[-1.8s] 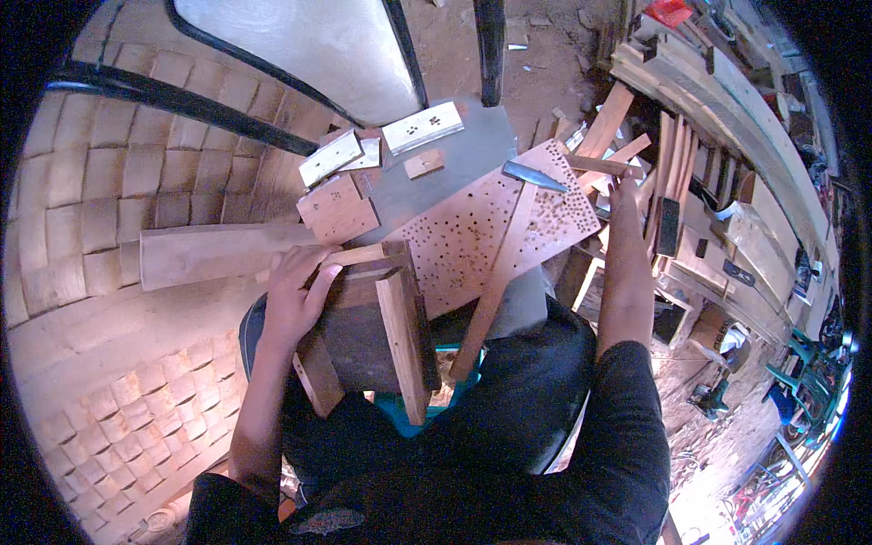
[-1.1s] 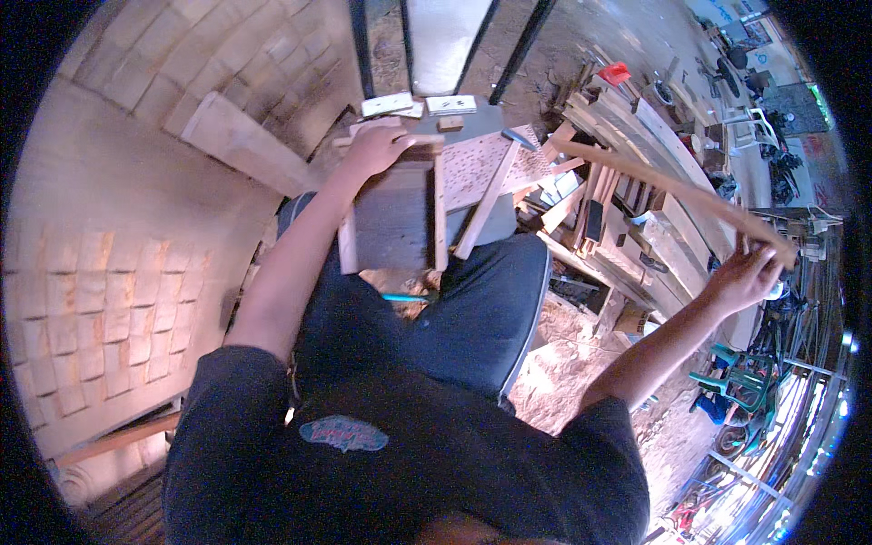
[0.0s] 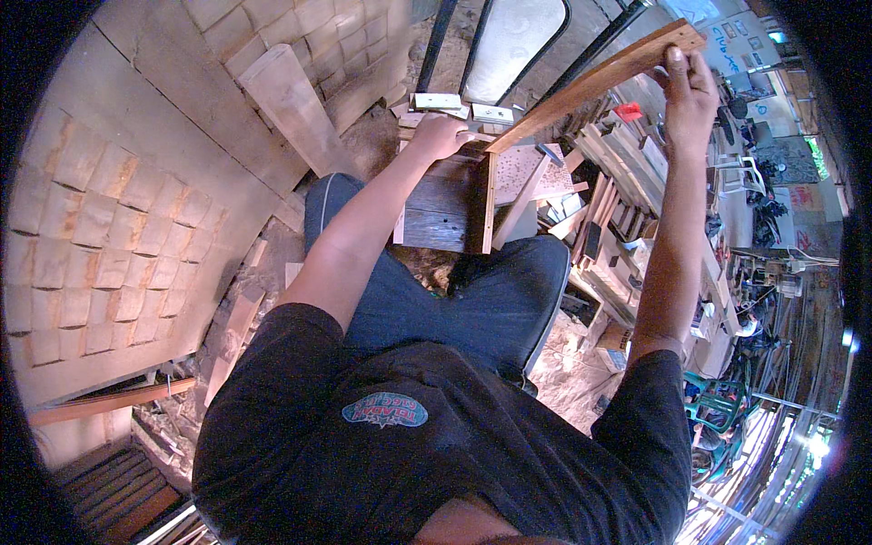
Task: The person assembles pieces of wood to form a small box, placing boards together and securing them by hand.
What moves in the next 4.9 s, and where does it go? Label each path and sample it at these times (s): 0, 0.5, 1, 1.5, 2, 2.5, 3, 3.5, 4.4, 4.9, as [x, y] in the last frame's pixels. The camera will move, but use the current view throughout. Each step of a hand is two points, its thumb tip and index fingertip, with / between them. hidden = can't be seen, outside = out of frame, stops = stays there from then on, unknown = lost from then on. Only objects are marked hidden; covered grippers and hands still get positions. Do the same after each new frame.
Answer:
long wooden slat: [593, 82] [578, 85] [570, 88] [572, 93] [587, 105] [585, 98] [571, 88] [568, 92] [572, 92] [574, 97]
left hand: [473, 137]/[463, 133] [472, 137]/[464, 132] [471, 139]/[462, 131] [464, 141]/[455, 125] [461, 146]/[450, 124] [472, 156]/[459, 128] [479, 155]/[461, 133] [478, 157]/[460, 137] [464, 149]/[459, 133] [459, 152]/[457, 136]
right hand: [672, 49]/[659, 46] [639, 50]/[631, 41] [631, 50]/[620, 45] [600, 41]/[595, 28] [612, 56]/[610, 43] [621, 59]/[607, 45] [625, 55]/[615, 54] [625, 59]/[622, 50] [593, 80]/[593, 69] [585, 72]/[588, 52]

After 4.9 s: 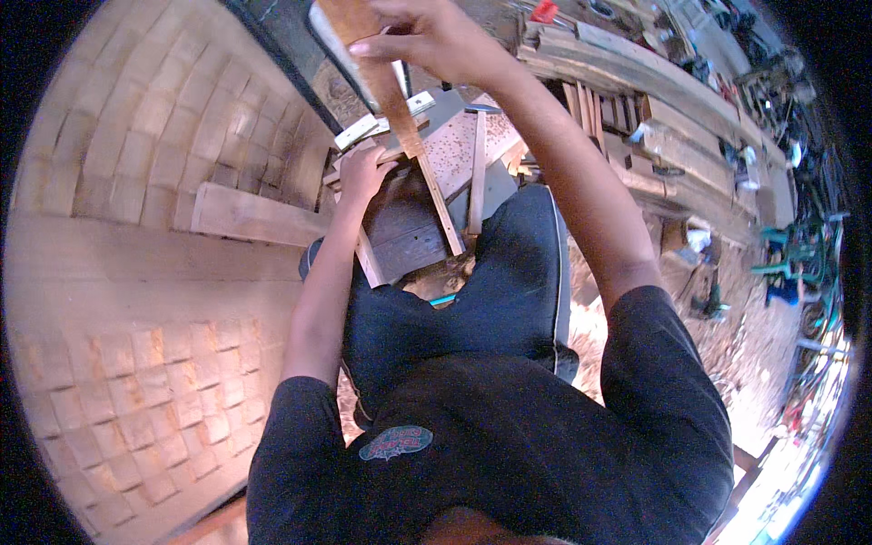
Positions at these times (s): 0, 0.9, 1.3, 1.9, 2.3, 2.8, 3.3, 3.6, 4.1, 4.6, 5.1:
open wooden box frame: [402, 225] [394, 233] [397, 240] [395, 252] [392, 251] [400, 239] [404, 230] [410, 235] [416, 225] [408, 225] [407, 224]
long wooden slat: [381, 79] [360, 55] [353, 49] [362, 46] [369, 45] [374, 40] [405, 64] [452, 47] [460, 46] [456, 58] [432, 52]
short wooden side board: [379, 161] [368, 168] hidden hidden hidden hidden [391, 167] [395, 169] [397, 163] [393, 164] [386, 168]
left hand: [395, 166]/[385, 154] [383, 170]/[371, 164] [379, 172]/[370, 161] [367, 192]/[355, 180] [371, 185]/[359, 172] [389, 171]/[380, 159] [402, 172]/[395, 160] [406, 173]/[401, 161] [409, 170]/[404, 156] [397, 158]/[384, 152] [342, 183]/[333, 171]
right hand: [366, 50]/[355, 28] [357, 63]/[363, 46] [366, 65]/[368, 51] [385, 67]/[374, 55] [390, 62]/[378, 51] [400, 60]/[389, 50] [438, 84]/[434, 67] [426, 166]/[442, 141] [429, 176]/[449, 138] [431, 170]/[446, 136] [429, 171]/[433, 142]

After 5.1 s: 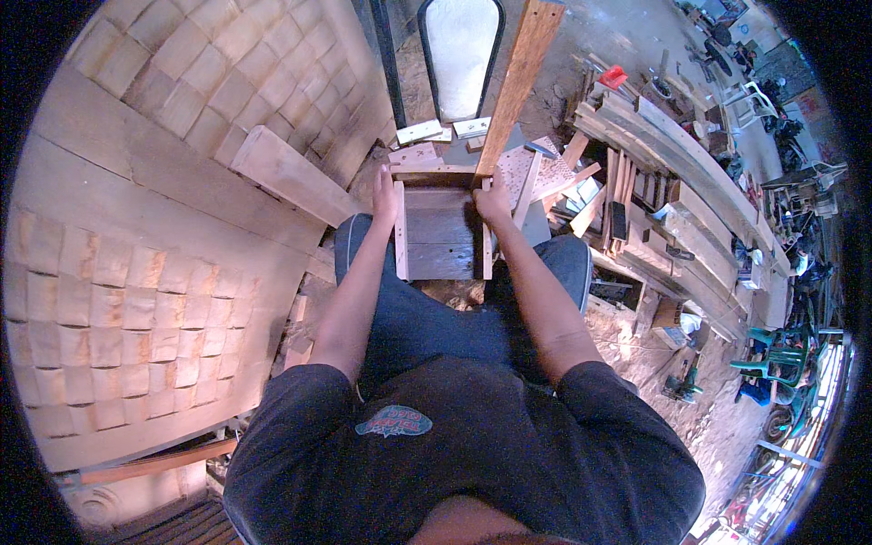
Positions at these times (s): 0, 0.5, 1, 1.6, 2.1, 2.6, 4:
open wooden box frame: [441, 232] [440, 231] [440, 232] [438, 228] [444, 220] [456, 212] [444, 226]
long wooden slat: [516, 84] [512, 84] [500, 93] [494, 107] [505, 109] [529, 84] [498, 129]
short wooden side board: [439, 174] [441, 175] [439, 173] [437, 171] [442, 161] [444, 151] [437, 164]
left hand: [392, 174]/[386, 160] [394, 164]/[398, 166] [395, 164]/[391, 167] [447, 510]/[484, 513] [375, 529]/[442, 505] outside/[552, 538] [408, 218]/[395, 205]
right hand: [478, 190]/[490, 165] [480, 190]/[490, 165] [480, 189]/[487, 166] [472, 184]/[488, 160] [484, 181]/[488, 163] [489, 169]/[498, 151] [476, 183]/[486, 163]

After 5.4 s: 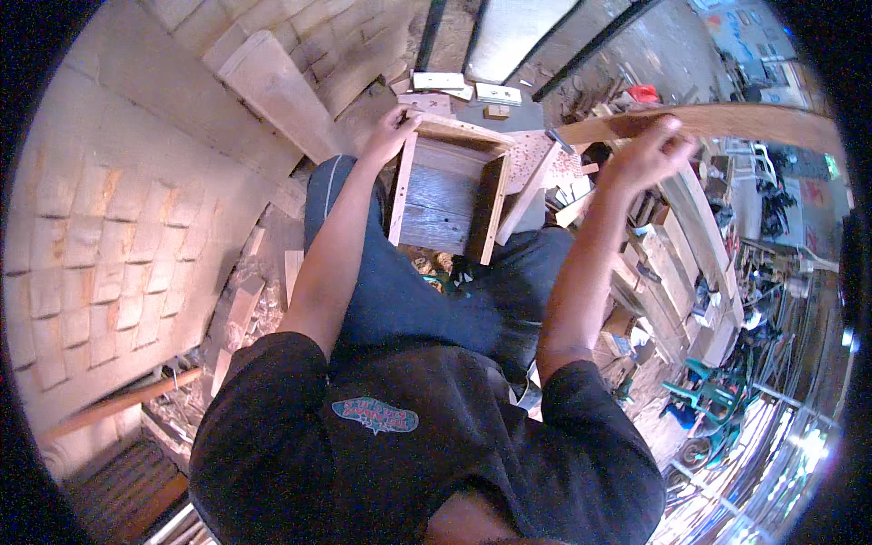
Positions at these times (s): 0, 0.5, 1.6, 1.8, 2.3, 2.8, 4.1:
long wooden slat: [695, 123] [614, 309] [545, 241] [547, 230] [577, 176] hidden hidden
short wooden side board: [461, 131] [458, 137] [443, 137] [442, 140] [450, 143] [453, 138] [462, 110]
left hand: [420, 122]/[420, 117] [414, 124]/[415, 120] [399, 120]/[387, 125] [394, 122]/[386, 129] [404, 126]/[398, 130] [421, 125]/[411, 124] [414, 155]/[403, 156]
right hand: [673, 125]/[663, 128] [593, 330]/[589, 332] [526, 278]/[528, 282] [538, 245]/[547, 246] [577, 190]/[592, 193] [567, 242]/[570, 236] [509, 199]/[518, 201]

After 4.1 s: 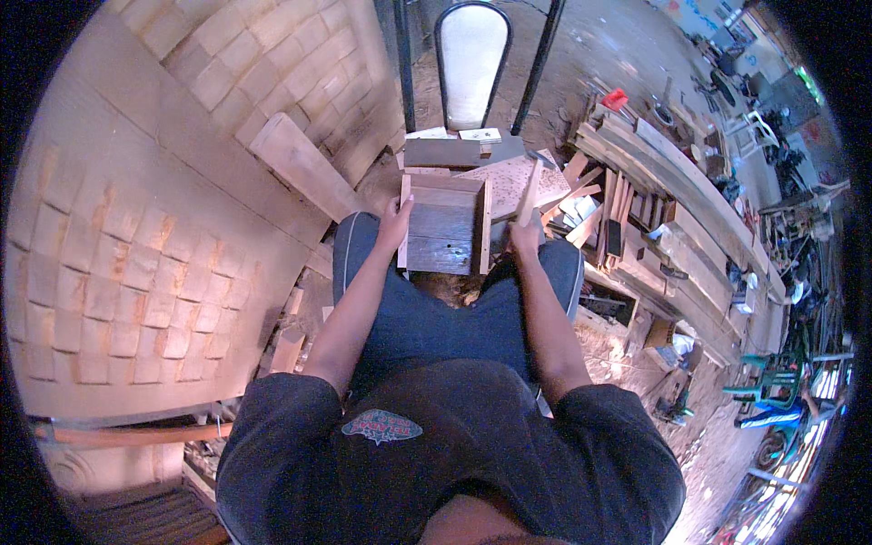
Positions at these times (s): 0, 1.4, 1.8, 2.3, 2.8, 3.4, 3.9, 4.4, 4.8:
short wooden side board: [446, 153] [442, 150] [440, 111] [465, 162] [459, 164] [457, 169] [454, 173] stops
left hand: [413, 196]/[407, 201] [438, 156]/[450, 139] [422, 127]/[417, 114] [451, 169]/[455, 156] [450, 172]/[452, 161] [445, 177]/[449, 166] [439, 185]/[441, 170] [423, 179]/[423, 167] [420, 174]/[414, 173]
right hand: [511, 226]/[521, 227] [518, 233]/[516, 241] [516, 232]/[515, 240] [511, 232]/[510, 242] [510, 231]/[508, 240] [509, 230]/[507, 239] [509, 229]/[509, 239] [507, 233]/[508, 242] [508, 249]/[508, 250]

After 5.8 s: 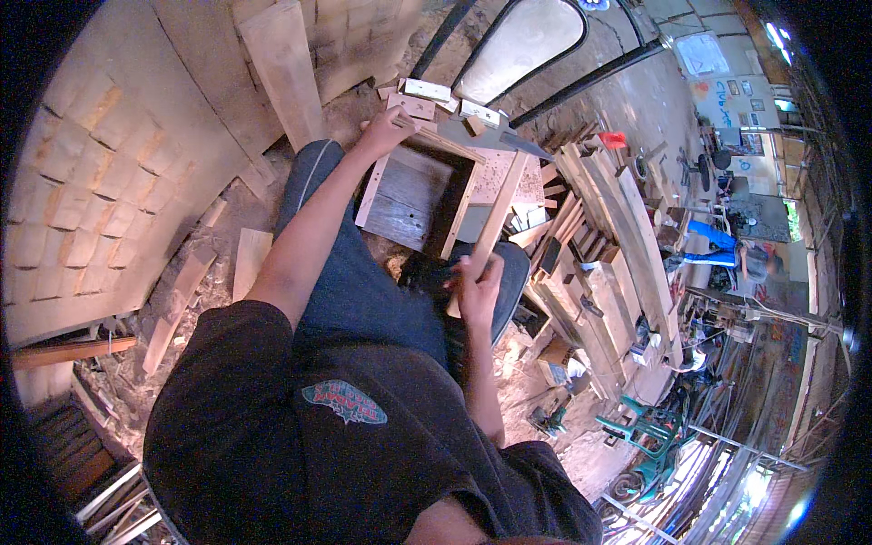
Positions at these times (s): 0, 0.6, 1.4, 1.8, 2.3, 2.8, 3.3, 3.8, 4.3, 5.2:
open wooden box frame: [414, 199] [415, 199] [417, 200] [414, 194] [412, 195] [418, 201] [406, 197] [409, 194] [409, 193] [521, 198]
hammer with wooden handle: [493, 225] [494, 225] [474, 226] [431, 187] [422, 187] [520, 197] [497, 202] stops
short wooden side board: [440, 142] [441, 142] [441, 142] [440, 143] [440, 144] [441, 146] [427, 146] [427, 142] [428, 141] [491, 158]
left hand: [417, 129]/[406, 125] [416, 128]/[406, 123] [419, 129]/[408, 122] [408, 145]/[411, 114] [409, 146]/[408, 120] [414, 129]/[410, 126] [397, 131]/[376, 130] [398, 122]/[385, 133] [400, 118]/[388, 128] [336, 115]/[350, 72]
right hand: [468, 258]/[470, 264] [466, 248]/[469, 249] [455, 249]/[458, 255] [416, 219]/[419, 226] [408, 219]/[413, 226] [504, 213]/[495, 227] [486, 208]/[499, 216] [478, 186]/[475, 195] [452, 179]/[448, 192] [596, 246]/[580, 181]

